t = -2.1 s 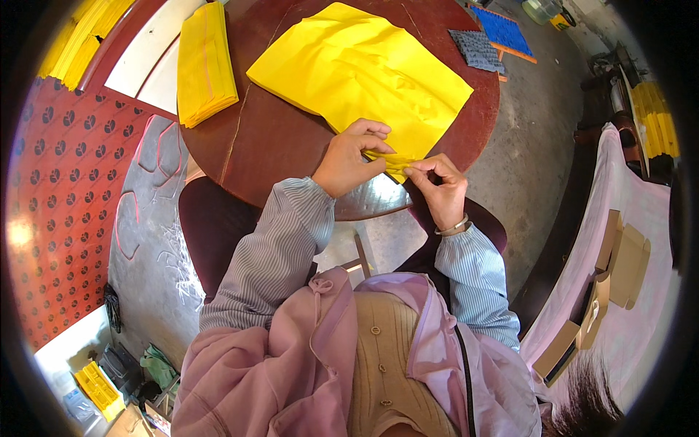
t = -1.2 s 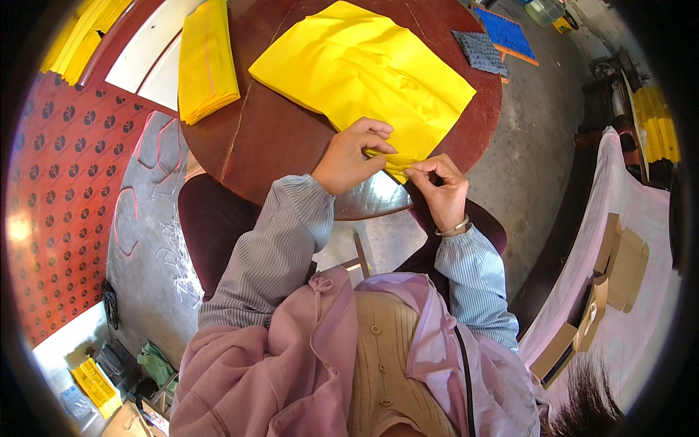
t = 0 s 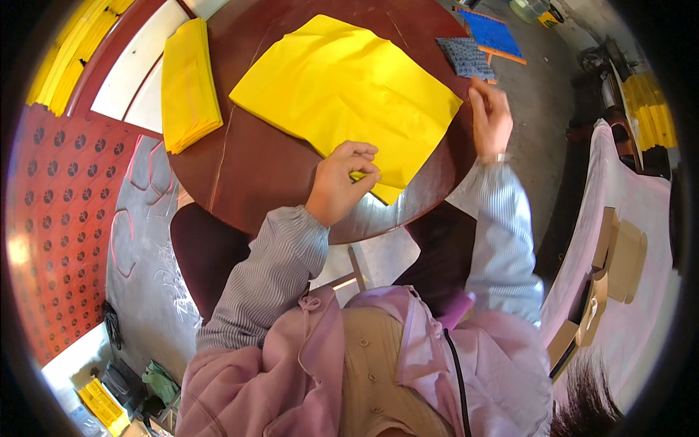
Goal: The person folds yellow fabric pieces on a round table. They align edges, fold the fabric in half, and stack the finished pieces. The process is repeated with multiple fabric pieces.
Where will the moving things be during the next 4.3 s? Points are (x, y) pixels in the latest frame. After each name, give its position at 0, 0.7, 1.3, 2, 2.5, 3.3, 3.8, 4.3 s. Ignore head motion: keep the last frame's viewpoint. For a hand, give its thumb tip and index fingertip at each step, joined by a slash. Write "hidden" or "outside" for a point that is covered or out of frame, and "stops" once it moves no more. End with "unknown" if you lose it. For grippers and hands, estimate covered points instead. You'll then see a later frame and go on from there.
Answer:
right hand: (473, 92)/(478, 81) (438, 166)/(440, 163) (401, 196)/(400, 186) (399, 188)/(404, 185) (399, 187)/(405, 184) (398, 190)/(400, 184) stops

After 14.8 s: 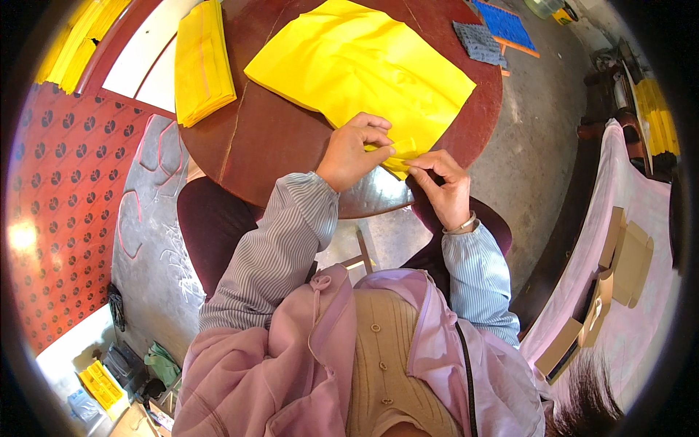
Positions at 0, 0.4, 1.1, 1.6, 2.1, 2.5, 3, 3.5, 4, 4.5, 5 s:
stack of yellow fabric sheets: (362, 72) (362, 72) (363, 73) (362, 73) (361, 73) (363, 72) (365, 67) (371, 80) (374, 90) (360, 44) (353, 13)
left hand: (389, 152)/(386, 147) (388, 162)/(389, 150) (389, 153)/(387, 145) (387, 154)/(385, 147) (388, 154)/(387, 147) (388, 160)/(388, 150) (389, 154)/(386, 143) (380, 111)/(388, 93) (377, 146)/(384, 96) (356, 106)/(370, 62) (362, 38)/(363, 17)
right hand: (413, 170)/(412, 164) (410, 169)/(412, 163) (408, 172)/(409, 165) (407, 170)/(411, 167) (413, 168)/(414, 167) (411, 162)/(416, 161) (398, 159)/(398, 137) (438, 152)/(430, 137) (441, 160)/(431, 142) (426, 100)/(417, 82) (417, 18)/(413, 10)

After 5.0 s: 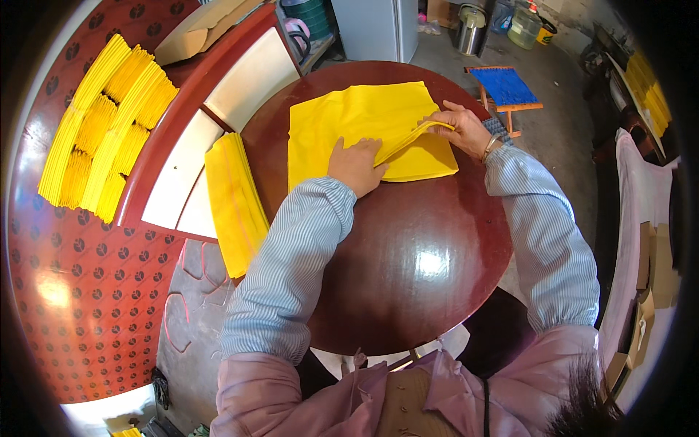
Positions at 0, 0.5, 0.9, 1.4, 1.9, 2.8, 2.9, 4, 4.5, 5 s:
yellow fabric piece: (366, 118) (371, 102) (367, 174) (391, 272) (387, 272) (384, 259) stops
left hand: (383, 168)/(379, 141) (339, 127)/(352, 105) (334, 197)/(354, 160) (412, 345)/(425, 304) (326, 356)/(334, 305) (317, 301)/(273, 269) (318, 302)/(274, 269) (319, 306)/(281, 269) (345, 312)/(368, 295) (389, 310)/(396, 284)
right hand: (429, 132)/(423, 121) (429, 97)/(423, 93) (464, 201)/(448, 188) (470, 307)/(454, 298) (479, 298)/(465, 289) (469, 265)/(484, 246) (469, 264)/(484, 245) (468, 261)/(483, 237) (472, 256)/(484, 237) (465, 257)/(469, 237)

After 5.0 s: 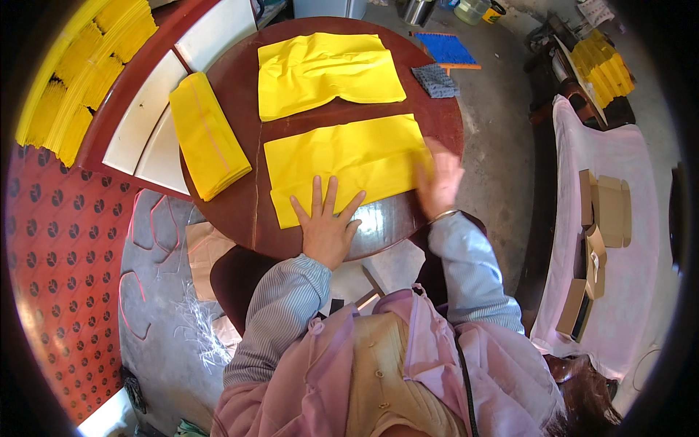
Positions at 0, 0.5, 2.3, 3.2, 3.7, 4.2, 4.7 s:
yellow fabric piece: (347, 166) (346, 164) (340, 176) (354, 206) (355, 200) stops
left hand: (356, 222)/(361, 194) (339, 217)/(321, 184) (324, 203)/(296, 173) (364, 250)/(342, 218) (335, 184)/(318, 154) (340, 204)/(335, 170) (306, 247)/(318, 205)
right hand: (421, 164)/(424, 143) (387, 181)/(397, 148) (386, 156)/(382, 129) (340, 175)/(314, 156) (371, 196)/(359, 166) (404, 220)/(397, 175) (434, 206)/(415, 184)

